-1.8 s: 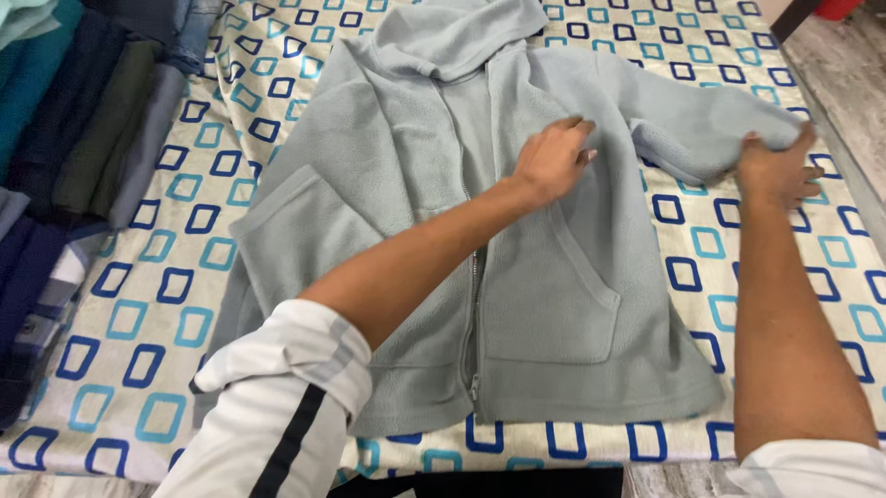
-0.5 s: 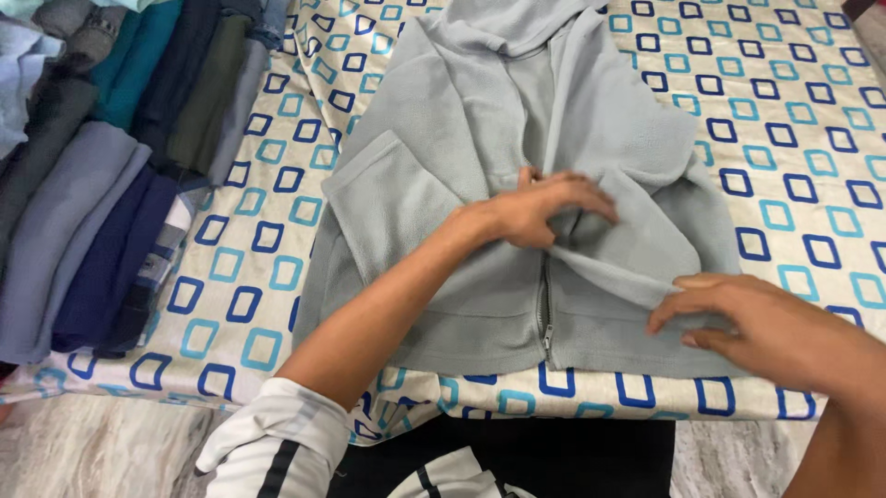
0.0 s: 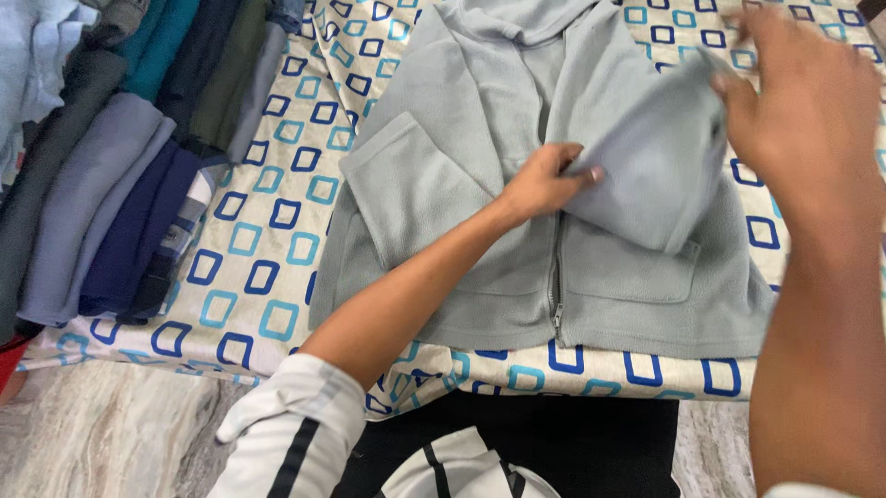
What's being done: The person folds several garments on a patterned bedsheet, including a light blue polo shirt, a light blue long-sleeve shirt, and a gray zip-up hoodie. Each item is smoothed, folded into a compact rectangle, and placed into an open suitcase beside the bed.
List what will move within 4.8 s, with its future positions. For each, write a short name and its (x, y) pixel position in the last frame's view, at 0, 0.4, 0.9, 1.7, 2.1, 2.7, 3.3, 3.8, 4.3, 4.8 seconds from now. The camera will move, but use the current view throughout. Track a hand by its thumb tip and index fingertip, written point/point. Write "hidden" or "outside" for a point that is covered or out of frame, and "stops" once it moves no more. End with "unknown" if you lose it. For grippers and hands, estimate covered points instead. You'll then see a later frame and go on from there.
gray zip-up hoodie: (533, 173) (532, 173) (530, 183) (543, 153) (544, 132) (549, 135) (539, 133) (541, 172) (542, 185) (543, 188)
left hand: (596, 184)/(592, 178) (586, 188)/(577, 133) (609, 229)/(607, 184) (521, 50)/(519, 20) (520, 39)/(521, 33) (516, 20)/(512, 14) (528, 14)/(501, 40) (516, 69)/(495, 44) (536, 129)/(530, 91) (570, 141)/(556, 102)
right hand: (705, 104)/(714, 61) (661, 193)/(720, 137) (657, 164)/(682, 117) (617, 15)/outside (614, 17)/outside (615, 17)/outside outside (543, 112)/(537, 94) (551, 114)/(549, 91) (651, 125)/(698, 118)

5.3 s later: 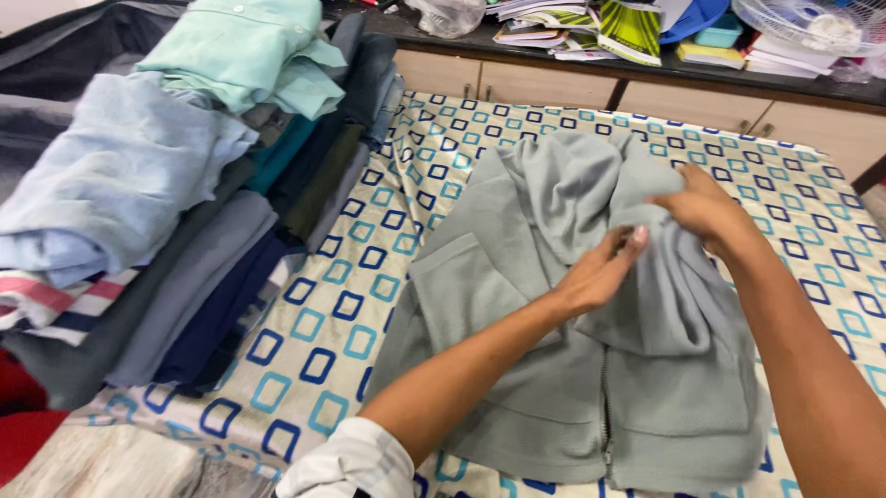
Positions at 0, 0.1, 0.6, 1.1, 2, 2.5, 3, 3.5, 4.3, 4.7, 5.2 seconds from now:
gray zip-up hoodie: (581, 311) (572, 307) (535, 305) (520, 307) (524, 292) (507, 286) (497, 296) (478, 297) (477, 302) (507, 320) (557, 258)
left hand: (637, 241)/(620, 231) (613, 230)/(582, 214) (517, 266)/(480, 239) (502, 232)/(467, 225) (467, 229)/(459, 218) (464, 250)/(424, 213) (453, 279)/(413, 257) (379, 311)/(366, 272) (351, 370)/(415, 344) (418, 357)/(435, 331) (453, 264)/(461, 253)
right hand: (647, 200)/(678, 173) (604, 185)/(635, 155) (515, 231)/(531, 221) (490, 300)/(508, 265) (504, 169)/(491, 167) (476, 185)/(469, 168) (457, 239)/(427, 217) (439, 296)/(405, 274) (576, 397)/(502, 371) (625, 405)/(582, 361) (651, 285)/(659, 256)

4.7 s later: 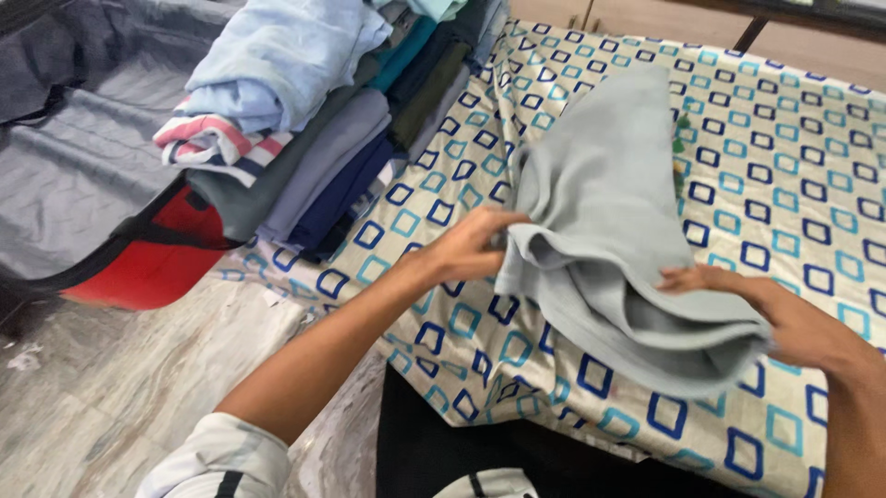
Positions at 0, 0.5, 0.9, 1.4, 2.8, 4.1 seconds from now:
gray zip-up hoodie: (609, 235) (670, 183) (621, 179) (626, 177) (610, 145) (494, 81)
left hand: (522, 252)/(541, 232) (561, 178)/(565, 173) (542, 171)/(524, 143) (603, 201)/(603, 194) (626, 159)/(551, 176) (449, 107)/(425, 93)
right hand: (711, 334)/(672, 290) (759, 232)/(772, 206) (683, 192)/(700, 167) (623, 279)/(606, 199) (654, 138)/(648, 153) (529, 106)/(533, 102)

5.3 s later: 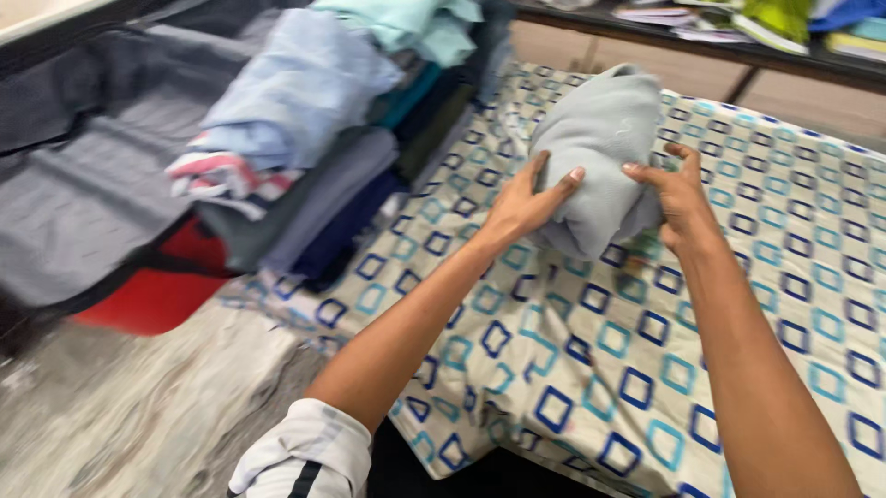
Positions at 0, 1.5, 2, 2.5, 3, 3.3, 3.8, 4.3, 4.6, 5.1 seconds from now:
gray zip-up hoodie: (598, 159) outside stops
light blue shirt: (298, 90) (298, 90) (298, 90) (329, 79) (601, 127) (827, 296) (865, 344) (828, 306) stops
pink, navy and white striped shirt: (228, 180) (228, 180) (228, 180) (228, 180) (228, 180) (228, 180) (228, 180) (228, 180) (228, 180) (284, 107)
left hand: (580, 177)/(541, 154) (687, 126)/(687, 99) (251, 65)/(164, 49) (313, 95)/(263, 45) (566, 148)/(524, 107) (783, 306)/(737, 257) (824, 361)/(797, 334) (697, 244)/(705, 226) (421, 61)/(420, 55) (284, 122)/(227, 99)
right hand: (627, 173)/(669, 146) (722, 133)/(707, 132) (364, 80)/(370, 93) (345, 101)/(365, 83) (622, 141)/(632, 108) (847, 306)/(848, 278) outside (843, 270)/(866, 247) (502, 182)/(491, 174) (298, 102)/(311, 121)

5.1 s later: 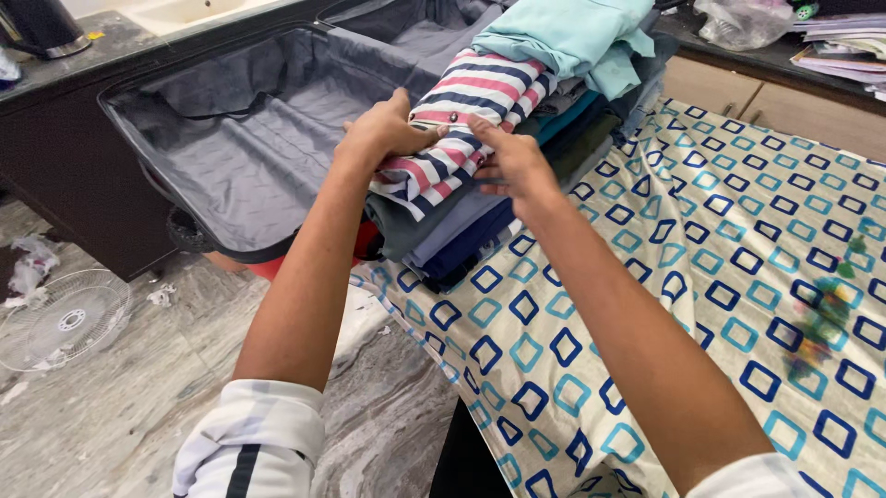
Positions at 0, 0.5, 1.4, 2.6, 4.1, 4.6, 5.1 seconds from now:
pink, navy and white striped shirt: (457, 125) (466, 146) outside outside hidden hidden outside
dark gray-green folded garment: (422, 219) (422, 219) (422, 219) (422, 219) (456, 172) (659, 161) outside
left hand: (445, 135)/(396, 102) (444, 103)/(388, 90) outside outside (465, 159)/(434, 141) (617, 188)/(589, 144) outside
right hand: (472, 122)/(471, 139) (501, 135)/(511, 107) outside outside (472, 137)/(489, 155) (649, 174)/(684, 144) outside

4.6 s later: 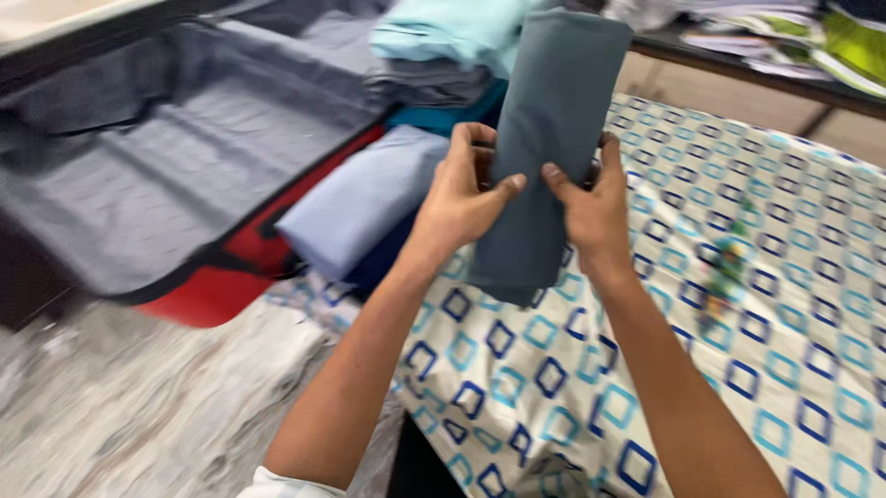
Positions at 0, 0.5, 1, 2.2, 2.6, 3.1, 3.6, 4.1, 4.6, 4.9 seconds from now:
dark gray-green folded garment: (547, 155) outside (885, 351) hidden hidden outside outside outside hidden hidden
lavender-blue folded garment: (363, 201) (363, 201) (363, 201) (386, 192) (421, 166) (798, 237) outside outside hidden hidden
left hand: (521, 181)/(492, 141) (848, 338)/(834, 279) (821, 339)/(822, 309) (378, 183)/(348, 170) (419, 180)/(390, 129) (763, 255)/(720, 211) outside/(825, 313) (731, 234)/(727, 216) (393, 194)/(371, 182) (396, 205)/(367, 167)
right hand: (547, 165)/(575, 134) outside (879, 313)/outside (388, 179)/(410, 200) (419, 163)/(455, 158) (814, 218)/(865, 191) outside (789, 262)/(785, 254) (435, 206)/(433, 214) (404, 210)/(421, 217)

